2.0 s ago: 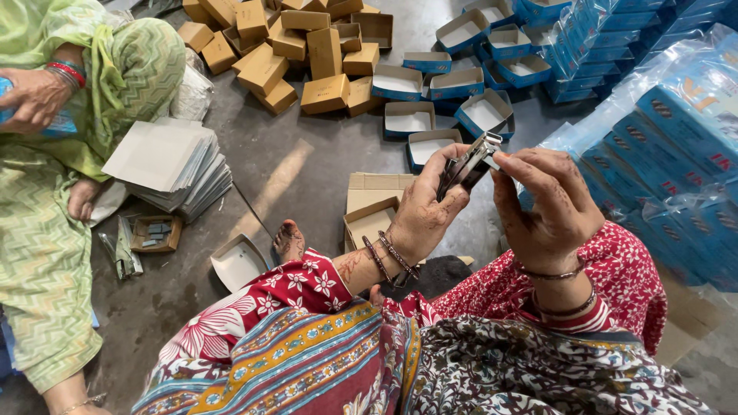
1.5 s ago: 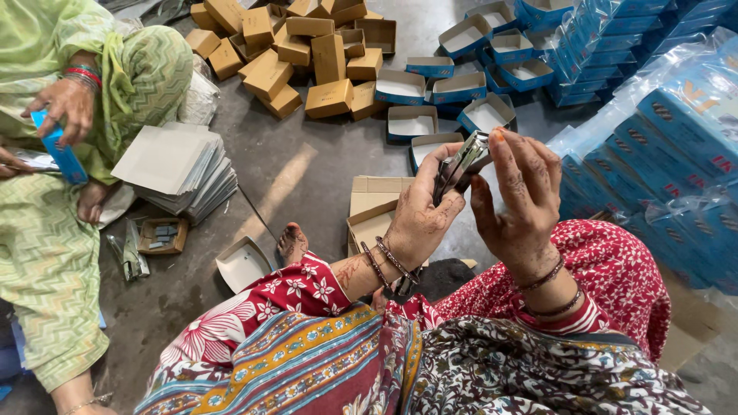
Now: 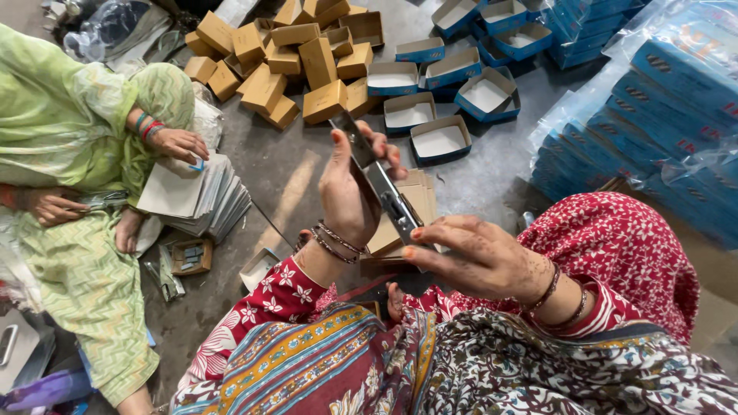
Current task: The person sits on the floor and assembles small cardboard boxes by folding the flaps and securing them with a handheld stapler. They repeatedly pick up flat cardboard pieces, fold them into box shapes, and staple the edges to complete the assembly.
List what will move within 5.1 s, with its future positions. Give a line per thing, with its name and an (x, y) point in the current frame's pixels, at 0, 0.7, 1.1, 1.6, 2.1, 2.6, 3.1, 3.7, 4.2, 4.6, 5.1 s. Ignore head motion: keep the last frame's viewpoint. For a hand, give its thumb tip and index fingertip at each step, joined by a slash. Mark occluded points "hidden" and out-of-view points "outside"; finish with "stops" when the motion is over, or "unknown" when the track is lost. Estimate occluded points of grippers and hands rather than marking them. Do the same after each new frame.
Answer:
metal plier stapler: (381, 184) (396, 247) (443, 204) (421, 155) (452, 179) (481, 146) (513, 133) (533, 127) (535, 126) (528, 141) (531, 165)
small brown cardboard box: (387, 234) (387, 234) (387, 234) (387, 234) (387, 234) (387, 234) (406, 196) (433, 177) (454, 206) (442, 256) (420, 196)
left hand: (334, 135)/(367, 140) (385, 213)/(422, 224) (450, 216)/(460, 182) (419, 169)/(411, 155) (434, 174)/(452, 161) (407, 164)/(412, 151) (382, 194)/(379, 185) (415, 203)/(416, 129) (449, 263)/(438, 151) (413, 202)/(455, 236) (407, 207)/(405, 142)
right hand: (431, 265)/(413, 245) (432, 219)/(439, 177) (461, 178)/(462, 155) (426, 196)/(421, 165) (446, 185)/(417, 187) (469, 183)/(445, 145) (512, 164)/(479, 130) (528, 165)/(491, 121) (536, 170)/(496, 134) (538, 208)/(482, 166) (551, 242)/(471, 196)

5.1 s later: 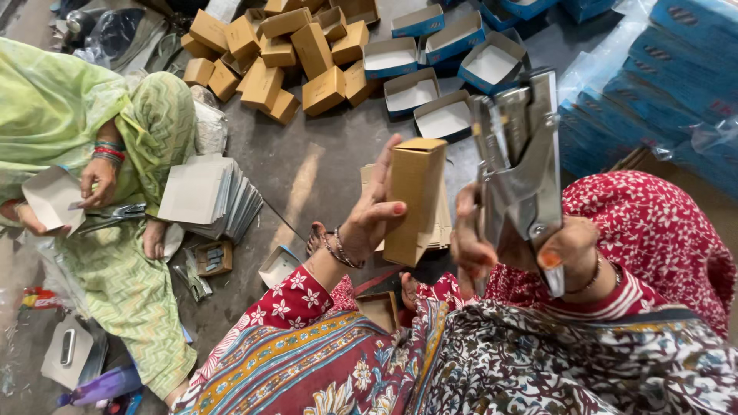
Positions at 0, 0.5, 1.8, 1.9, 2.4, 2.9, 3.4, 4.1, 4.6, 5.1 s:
metal plier stapler: (522, 173) (465, 203) (443, 275) (444, 275) (435, 263) (466, 183) (436, 193) (423, 217) hidden hidden
small brown cardboard box: (414, 201) (388, 189) (380, 210) (380, 211) (378, 205) (335, 205) stops
small brown cardboard box: (439, 213) (439, 213) (439, 213) (439, 213) (439, 213) (439, 213) (381, 145) (387, 153) (417, 224) (429, 230)
left hand: (401, 213)/(398, 139) (381, 246)/(373, 153) (367, 251)/(390, 217) (366, 251)/(391, 218) (367, 236)/(387, 206) (374, 235)/(371, 225) (382, 222)/(374, 207) (350, 186)/(358, 174) (376, 181)/(371, 151) (400, 182)/(417, 183)
right hand: (548, 258)/(459, 210) (484, 262)/(430, 226) (482, 331)/(449, 291) (481, 330)/(449, 295) (441, 316)/(425, 298) (437, 215)/(446, 197) (421, 219)/(433, 209) (414, 207)/(434, 183) (464, 181)/(472, 150) (450, 195)/(448, 171)

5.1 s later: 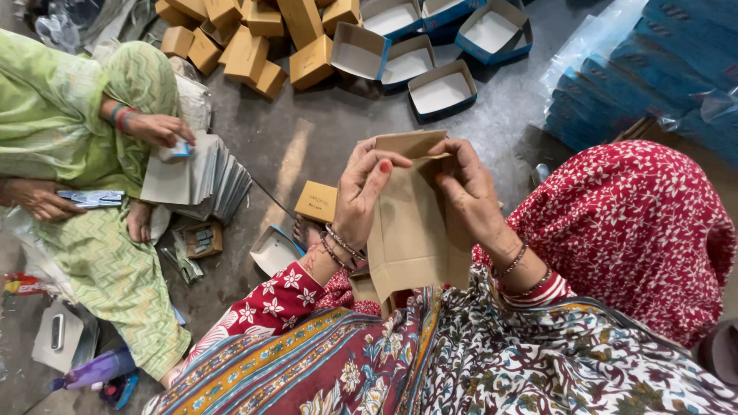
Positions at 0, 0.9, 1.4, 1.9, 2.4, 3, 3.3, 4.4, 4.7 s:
metal plier stapler: hidden (397, 160) (418, 183) (413, 180) (426, 206) (413, 217) (409, 244) (428, 231) (428, 231)
small brown cardboard box: (415, 219) (405, 239) (337, 228) (307, 232) (342, 218) (356, 230) (339, 235) (325, 208) (357, 236)
left hand: (387, 163)/(405, 164) (401, 195)/(424, 166) (320, 181)/(348, 138) (329, 225)/(338, 158) (373, 226)/(366, 166) (380, 239)/(377, 182) (374, 237)/(371, 182) (379, 211)/(339, 118) (392, 193)/(381, 148)
right hand: (440, 174)/(437, 149) (460, 163)/(443, 153) (416, 213)/(436, 176) (446, 201)/(403, 195) (460, 245)/(401, 216) (414, 273)/(401, 263) (440, 302)/(396, 269) (432, 171)/(411, 171) (454, 184)/(445, 175)

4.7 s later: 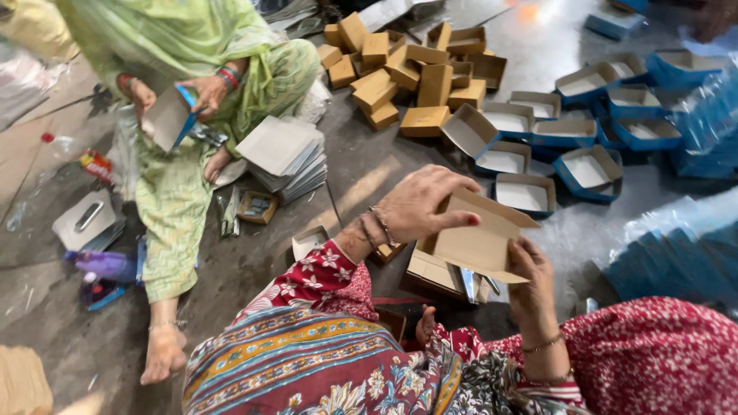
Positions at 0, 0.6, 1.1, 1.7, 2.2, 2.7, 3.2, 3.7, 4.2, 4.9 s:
metal plier stapler: (475, 282) (475, 282) (475, 282) (475, 282) (476, 241) (530, 247) (509, 256) (484, 261) (473, 284) (513, 243)
small brown cardboard box: (479, 236) (494, 244) (481, 260) (485, 285) (453, 225) (443, 210) (445, 220) (455, 225) (442, 223) (394, 250)
left hand: (478, 226)/(480, 186) (449, 240)/(466, 209) (487, 227)/(494, 198) (505, 240)/(518, 244) (460, 188)/(473, 175) (456, 231)/(463, 182) (460, 258)/(472, 207) (463, 268)/(478, 217) (461, 260)/(470, 214) (423, 254)/(410, 238)
right hand: (516, 246)/(510, 235) (464, 217)/(468, 217) (503, 237)/(513, 233) (539, 242)/(525, 232) (466, 265)/(491, 243) (544, 297)/(486, 255) (519, 305)/(475, 280) (467, 305)/(464, 308) (465, 338)/(449, 306) (482, 252)/(491, 245)

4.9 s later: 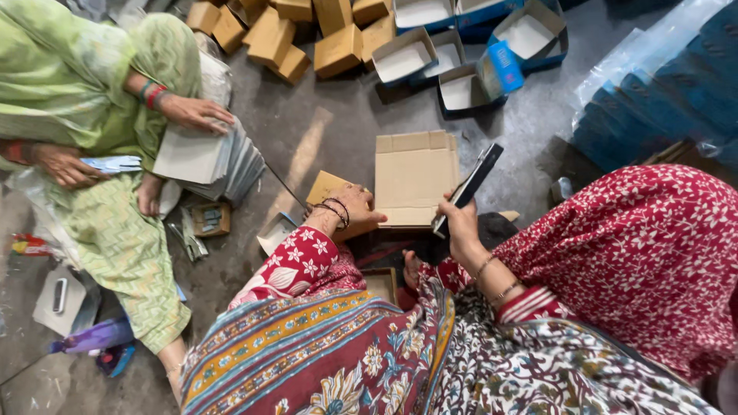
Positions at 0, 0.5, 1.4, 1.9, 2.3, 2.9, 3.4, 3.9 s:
metal plier stapler: (468, 187) (443, 166) (433, 169) (436, 172) (432, 209) hidden hidden hidden
small brown cardboard box: (415, 179) (415, 179) (408, 170) (400, 147) (393, 133) (454, 219) (460, 223) (466, 242)
left hand: (383, 222)/(368, 208) (400, 192)/(392, 175) (399, 177)/(385, 165) (376, 144)/(359, 131) (362, 144)/(351, 124) (405, 162)/(412, 140) (445, 165)/(452, 149) (461, 194)/(472, 162)
right hand: (441, 204)/(449, 192) (430, 197)/(448, 181) (424, 201)/(445, 179) (427, 204)/(451, 185) (456, 171)/(450, 159) (515, 170)/(526, 153) (476, 192)/(499, 151) (490, 186)/(499, 180)

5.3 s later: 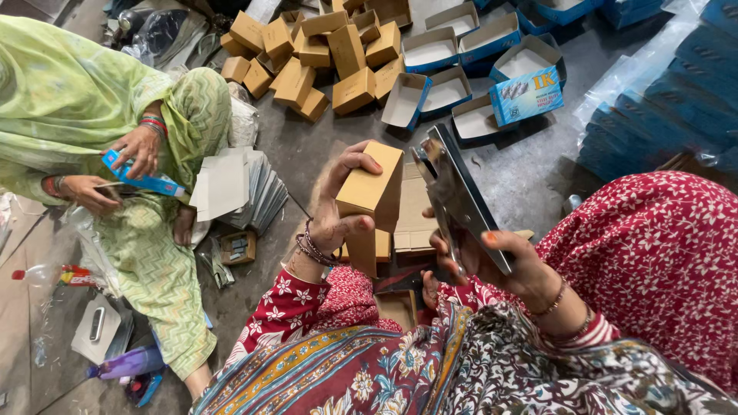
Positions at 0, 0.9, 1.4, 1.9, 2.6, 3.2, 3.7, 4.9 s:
metal plier stapler: (458, 196) (446, 230) (442, 255) (442, 229) hidden hidden hidden hidden
small brown cardboard box: (370, 202) (396, 205) (390, 202) (387, 180) (416, 176) (426, 223) (420, 213) (413, 219)
left hand: (373, 226)/(376, 170) (413, 249)/(412, 193) (408, 244)/(407, 190) (411, 215)/(392, 157) (411, 215)/(382, 130) (416, 213)/(425, 149) (387, 192)/(411, 168) (391, 180)/(423, 178)
right hand: (489, 238)/(431, 218) (449, 277)/(440, 275) (465, 309)/(430, 283) (439, 264)/(423, 238) (451, 185)/(437, 189) (460, 203)/(438, 192) (492, 177)/(472, 177) (451, 182)/(449, 172)

